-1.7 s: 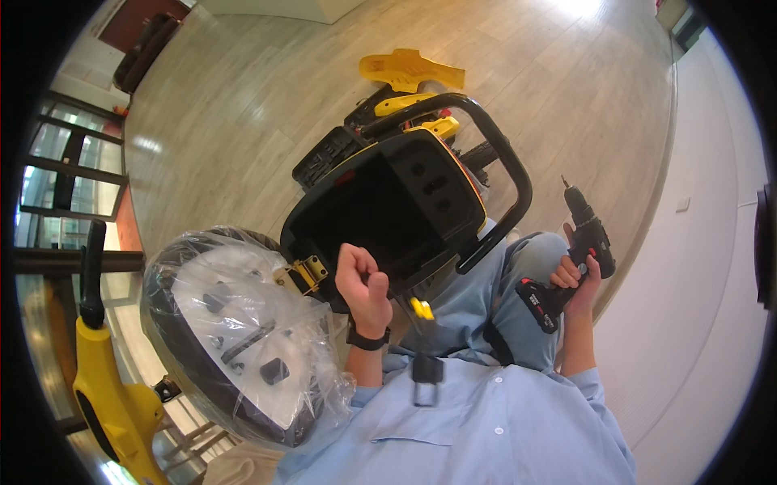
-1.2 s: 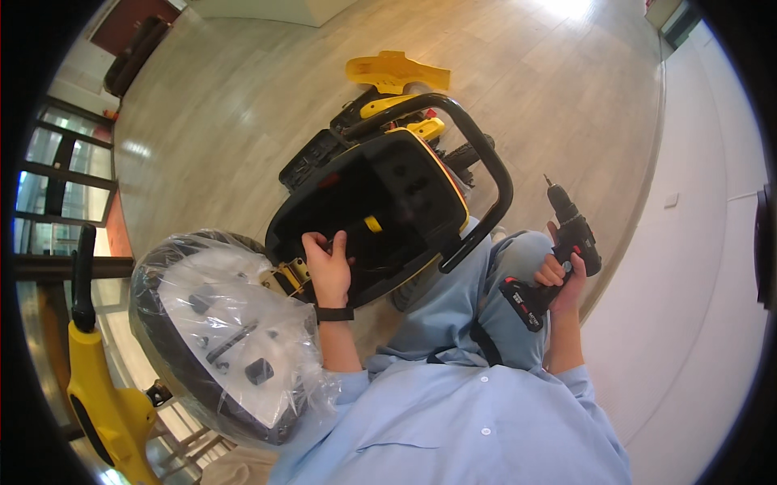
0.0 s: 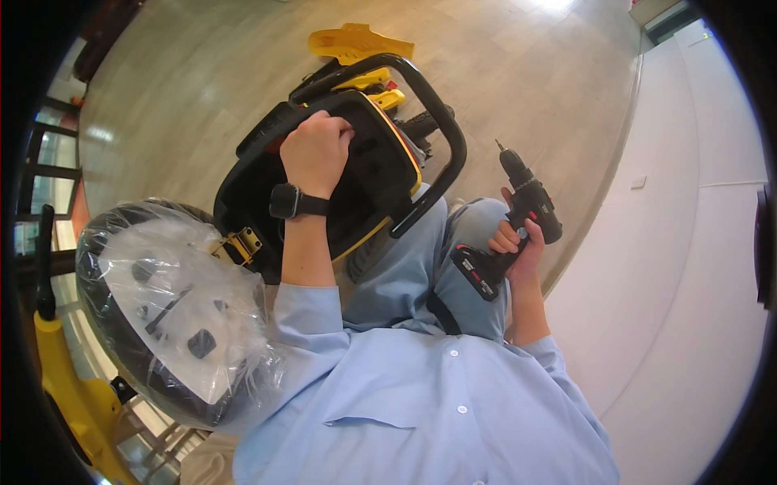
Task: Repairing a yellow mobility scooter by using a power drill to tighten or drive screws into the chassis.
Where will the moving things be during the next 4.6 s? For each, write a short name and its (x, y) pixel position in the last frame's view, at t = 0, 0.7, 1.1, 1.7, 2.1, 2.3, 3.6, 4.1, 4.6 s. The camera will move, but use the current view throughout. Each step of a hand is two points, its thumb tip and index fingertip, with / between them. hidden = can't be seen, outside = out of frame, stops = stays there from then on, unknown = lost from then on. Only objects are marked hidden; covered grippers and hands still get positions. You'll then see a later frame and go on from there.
black cordless power drill: (532, 202) (531, 202) (528, 200) (532, 202) (531, 199) (531, 200) (517, 201) (433, 134) (439, 113)
left hand: (351, 129)/(348, 128) (341, 131)/(340, 130) (340, 134)/(342, 130) (346, 131)/(346, 132) (350, 137)/(350, 137) (353, 144)/(352, 136) (348, 153)/(329, 135) (354, 156)/(338, 142) (356, 158)/(339, 140)
right hand: (530, 219)/(504, 191) (530, 219)/(505, 190) (530, 220)/(505, 191) (531, 219)/(506, 191) (532, 219)/(506, 191) (531, 219)/(507, 191) (514, 253)/(495, 231) (429, 171)/(436, 176) (448, 143)/(428, 146)

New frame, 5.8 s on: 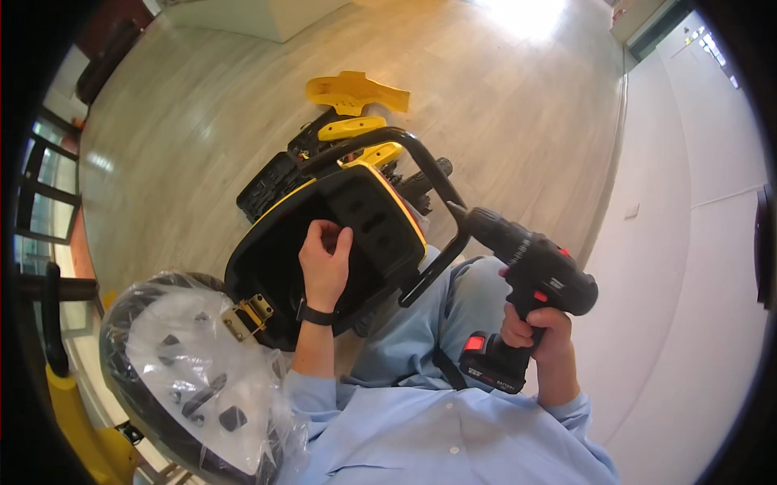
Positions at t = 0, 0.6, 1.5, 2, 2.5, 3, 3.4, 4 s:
black cordless power drill: (540, 267) (536, 265) (573, 296) (579, 293) (577, 295) (574, 292) (536, 293) (440, 189)
small dark screw: hidden hidden hidden hidden hidden (498, 302) (450, 266) (356, 196)
left hand: (349, 231)/(338, 232) (363, 316)/(349, 340) (378, 252)/(376, 255) (371, 239)/(364, 229) (390, 262)/(389, 261) (487, 305)/(489, 299) (393, 257)/(393, 237) (356, 200)/(350, 192)
right hand: (534, 315)/(504, 282) (533, 283)/(514, 252) (572, 313)/(549, 296) (578, 314)/(558, 300) (572, 317)/(551, 294) (567, 315)/(548, 276) (524, 335)/(523, 293) (449, 232)/(453, 225)

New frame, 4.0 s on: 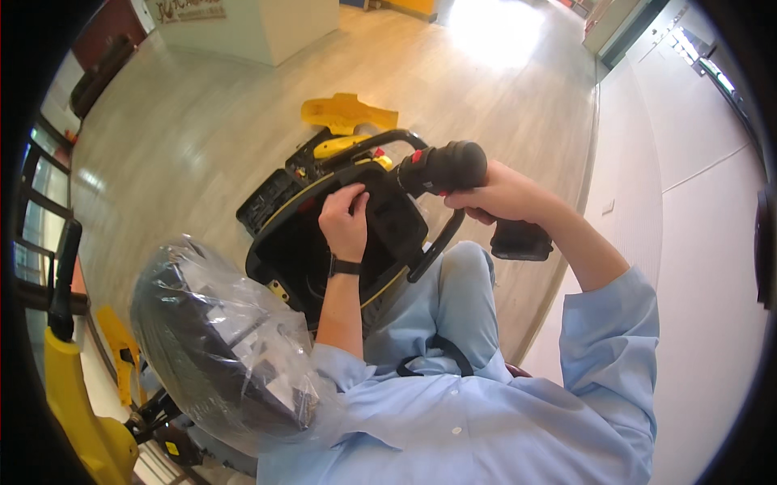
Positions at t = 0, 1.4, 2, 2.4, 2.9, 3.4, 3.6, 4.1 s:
black cordless power drill: (444, 170) (447, 180) (443, 180) (439, 179) (448, 180) (437, 155) (447, 164) (428, 165)
small dark screw: (367, 189) (381, 202) (380, 201) (375, 202) (374, 199) (377, 197) (380, 200) hidden
left hand: (367, 193)/(361, 185) (381, 208)/(373, 197) (382, 208)/(371, 198) (379, 210)/(364, 200) (380, 208)/(366, 194) stops

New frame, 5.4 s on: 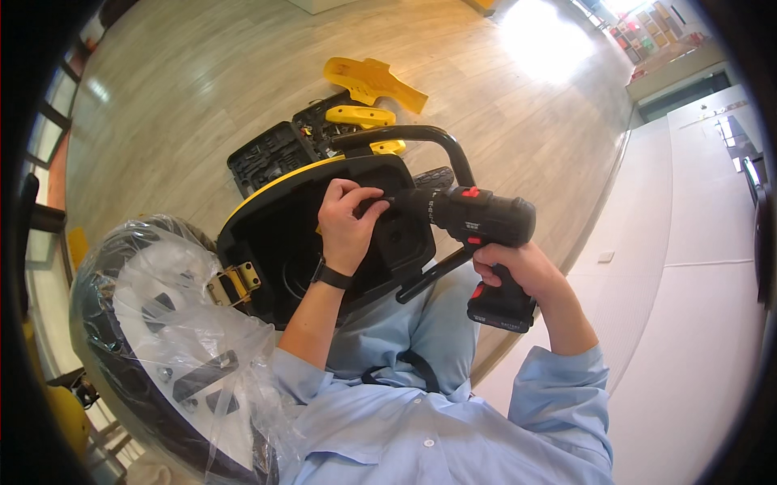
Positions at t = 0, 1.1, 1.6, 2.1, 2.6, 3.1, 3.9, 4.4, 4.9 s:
black cordless power drill: (478, 217) (463, 211) (462, 210) (454, 224) (415, 269) (408, 278) (447, 271) (447, 241) (462, 244)
left hand: (383, 206)/(377, 193) (381, 208)/(371, 189) (381, 208)/(363, 188) (377, 210)/(363, 188) (364, 224)/(366, 203) (358, 228)/(360, 204) (377, 223)/(364, 202) (376, 223)/(369, 196) (371, 212)/(365, 185)
right hand: (477, 255)/(478, 255) (464, 252)/(463, 246) (465, 251)/(465, 246) (456, 265)/(451, 244) (433, 302)/(438, 262) (435, 307)/(444, 273) (447, 304)/(446, 269) (446, 279)/(447, 257) (452, 281)/(449, 277)

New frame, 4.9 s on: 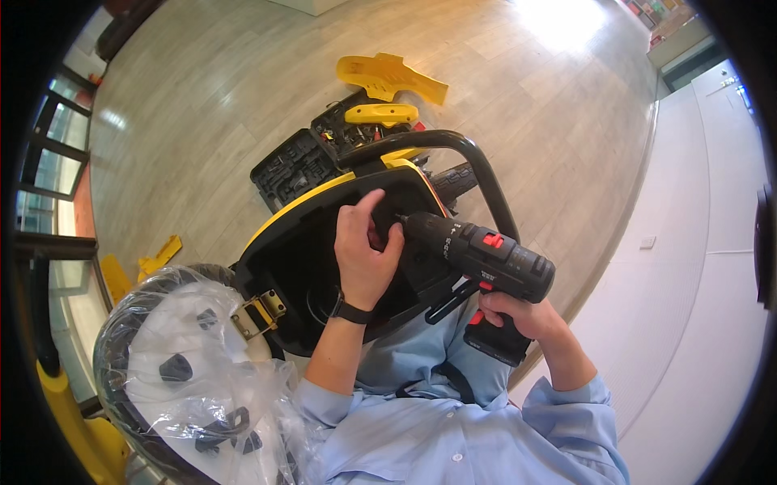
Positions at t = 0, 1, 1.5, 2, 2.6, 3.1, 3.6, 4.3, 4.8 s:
black cordless power drill: (495, 258) (498, 235) (521, 283) (506, 295) (514, 292) (482, 255) (485, 249) (494, 239) (496, 239)
left hand: (395, 228)/(385, 201) (398, 223)/(393, 214) (387, 222)/(384, 212) (387, 217)/(385, 208) (390, 225)/(387, 212) (392, 225)/(391, 210) (397, 227)/(385, 208) (399, 228)/(372, 214) (399, 228)/(371, 214)
right hand: (485, 300)/(482, 296) (499, 280)/(497, 279) (506, 328)/(501, 310) (492, 335)/(486, 317) (496, 334)/(491, 315) (475, 303)/(471, 281) (481, 295)/(477, 276) (489, 285)/(491, 281) (491, 286)/(492, 280)

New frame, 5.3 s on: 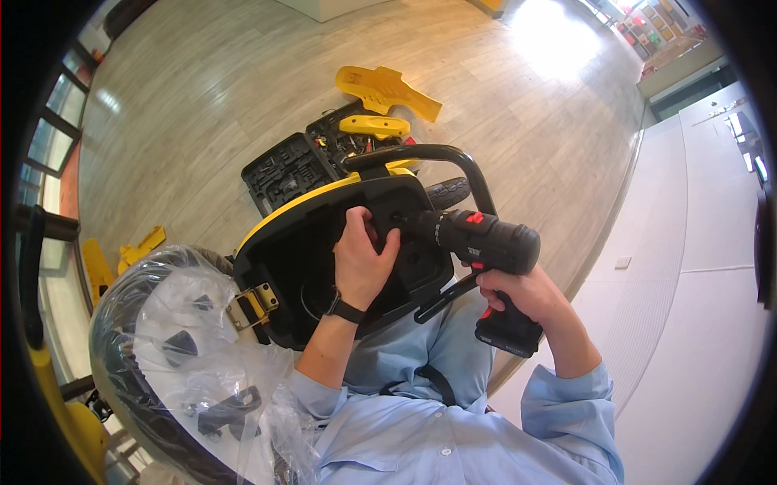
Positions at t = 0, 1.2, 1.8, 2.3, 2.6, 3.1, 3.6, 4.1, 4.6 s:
left hand: (393, 232)/(369, 217) (394, 232)/(369, 218) (394, 232)/(370, 217) (394, 232)/(375, 218) (393, 233)/(380, 217) (394, 232)/(381, 216) (394, 232)/(381, 215) (394, 233)/(381, 217) (394, 233)/(388, 217)
right hand: (482, 284)/(473, 269) (487, 283)/(476, 271) (482, 284)/(483, 280) (480, 285)/(480, 278) (475, 287)/(475, 283) (479, 282)/(483, 283) (483, 277)/(481, 272) stops

